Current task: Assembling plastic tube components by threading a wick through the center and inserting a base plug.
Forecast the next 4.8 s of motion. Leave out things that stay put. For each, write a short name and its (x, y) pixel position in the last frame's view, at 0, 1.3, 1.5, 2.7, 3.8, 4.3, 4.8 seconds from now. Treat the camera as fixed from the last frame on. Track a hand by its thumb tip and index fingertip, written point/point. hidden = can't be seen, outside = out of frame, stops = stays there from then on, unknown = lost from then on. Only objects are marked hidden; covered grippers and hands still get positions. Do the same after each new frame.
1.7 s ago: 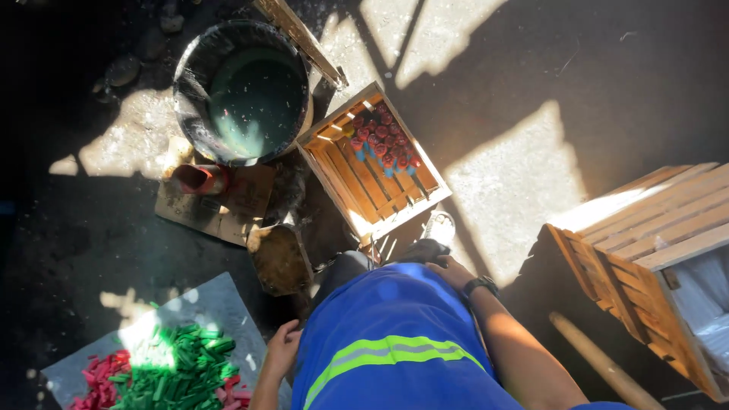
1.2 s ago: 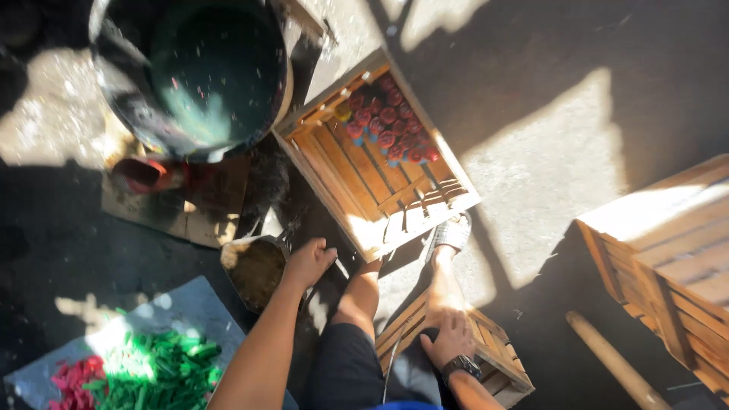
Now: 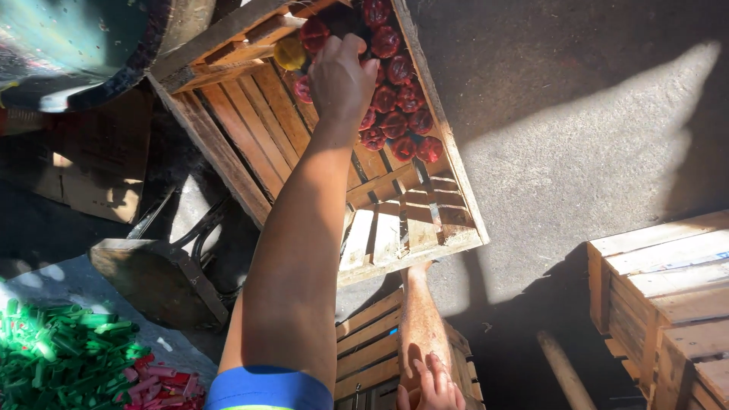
left hand: (375, 62)/(363, 48) (419, 150)/(423, 130) (397, 138)/(385, 121) (355, 153)/(345, 141) (341, 94)/(325, 72) (339, 89)/(325, 73) (309, 80)/(292, 61)
right hand: (399, 389)/(417, 361) (391, 390)/(405, 363) (394, 391)/(406, 365) (391, 388)/(401, 366) (388, 389)/(397, 365) stops

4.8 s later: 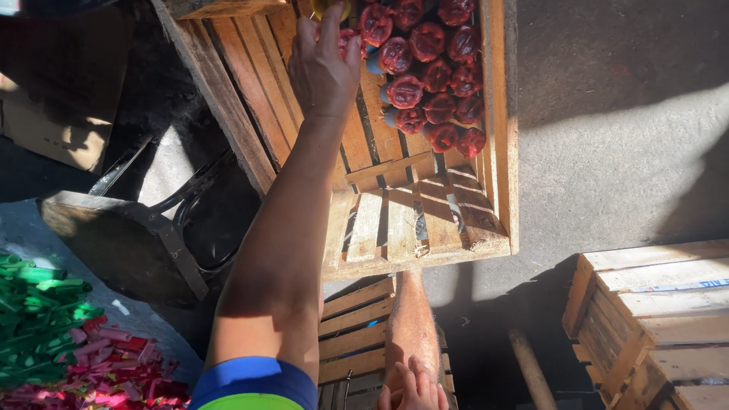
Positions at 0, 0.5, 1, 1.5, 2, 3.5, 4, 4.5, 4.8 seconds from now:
left hand: (354, 37)/(341, 9) (510, 214)/(523, 170) (416, 344)/(401, 345) outside outside outside outside outside outside
right hand: (385, 392)/(396, 366) (382, 391)/(397, 363) (401, 407)/(416, 380) outside outside unknown

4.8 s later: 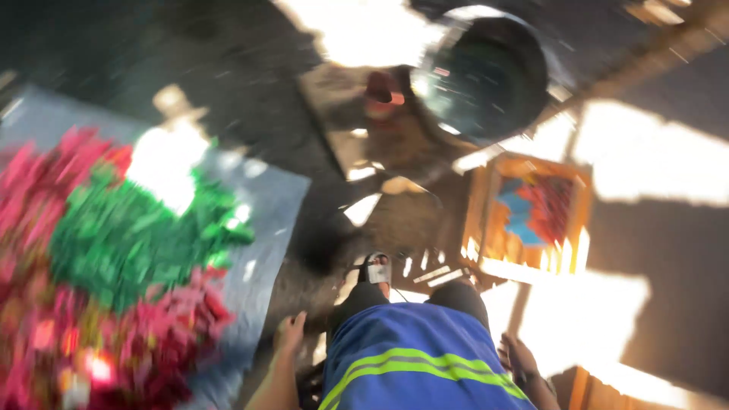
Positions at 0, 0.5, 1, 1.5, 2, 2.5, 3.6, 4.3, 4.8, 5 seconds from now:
wooden crate of empty blue tubes: outside outside outside outside outside outside outside outside (430, 409) (424, 409)
left hand: (304, 313)/(296, 320) (339, 227)/(334, 233) (428, 249)/(413, 248) (413, 211)/(402, 209) (408, 275)/(404, 281) (338, 381)/(324, 370) outside outside outside (376, 407)/(365, 396)
right hand: (506, 333)/(503, 342) outside outside outside (212, 366)/(218, 364) outside outside outside outside outside

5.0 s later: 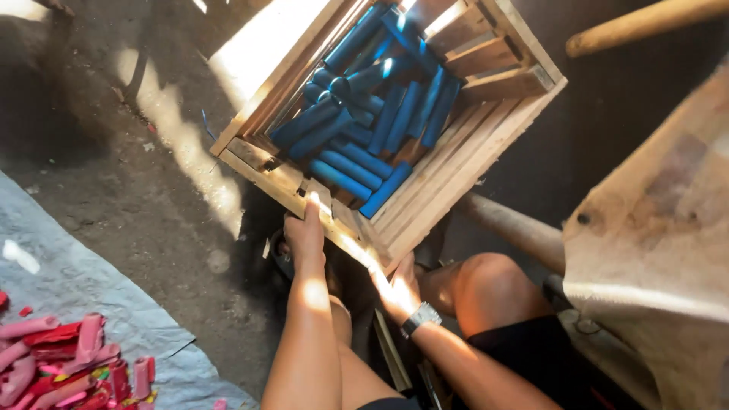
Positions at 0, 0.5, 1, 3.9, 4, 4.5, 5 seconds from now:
wooden crate of empty blue tubes: (385, 120) (377, 139) (370, 164) (477, 340) stops
blue plastic tube: hidden hidden hidden (413, 331) outside outside hidden
left hand: (314, 204)/(298, 210) (304, 226)/(295, 235) (305, 241)/(281, 255) (337, 389)/(329, 374) outside outside outside
right hand: (374, 267)/(406, 243) (413, 353)/(418, 311) outside unknown

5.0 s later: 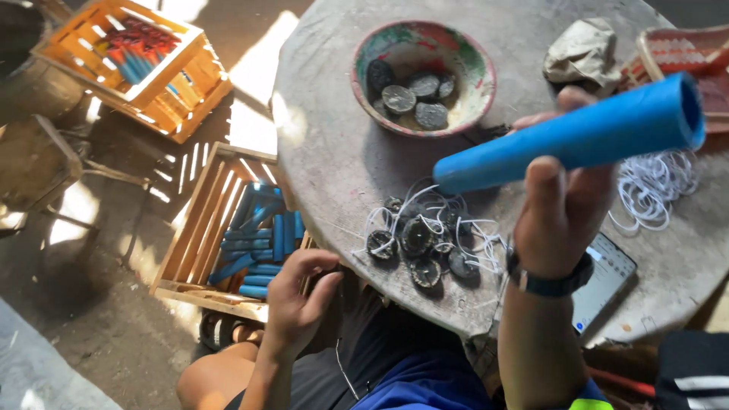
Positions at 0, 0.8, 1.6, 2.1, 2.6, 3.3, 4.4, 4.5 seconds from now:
blue plastic tube: (564, 139) (559, 99) (538, 104) (427, 138) (393, 156) (387, 156) (378, 156) (377, 156)
black round base plug with wick: hidden hidden (398, 141) (303, 61) outside outside (375, 74) (380, 79)
left hand: (334, 274)/(333, 261) (448, 192)/(444, 169) (409, 160)/(408, 118) (306, 86)/(302, 33) outside (295, 31)/outside (392, 98)/(361, 50) (388, 97)/(364, 61)
right hand: (536, 168)/(560, 105) (537, 110)/(568, 71) (521, 120)/(543, 82) (417, 159)/(429, 113) (380, 182)/(391, 137) (375, 182)/(385, 140) (389, 169)/(405, 117) (379, 176)/(396, 123)

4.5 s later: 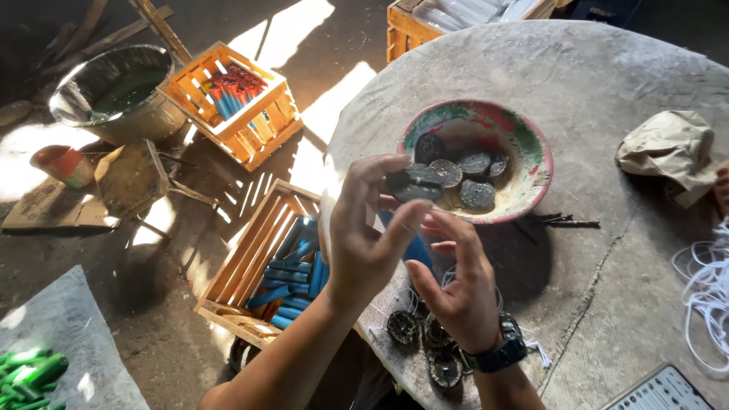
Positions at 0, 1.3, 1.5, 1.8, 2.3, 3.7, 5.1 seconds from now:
blue plastic tube: (410, 241) (399, 234) (377, 250) (378, 257) (389, 249) (386, 257) (377, 266)
black round base plug with wick: (415, 183) (197, 256) (191, 249) (216, 171) (289, 160) (360, 185) (342, 215)
left hand: (420, 202)/(402, 164) (192, 294)/(185, 223) (186, 291)/(172, 208) (238, 210)/(186, 143) (307, 178)/(260, 127) (360, 203)/(353, 173) (356, 243)/(337, 197)
right hand: (410, 261)/(433, 212) (385, 249)/(391, 208) (366, 256)/(372, 219) (371, 252)/(374, 210) (383, 253)/(403, 192) (399, 260)/(401, 226) (364, 267)/(382, 249)

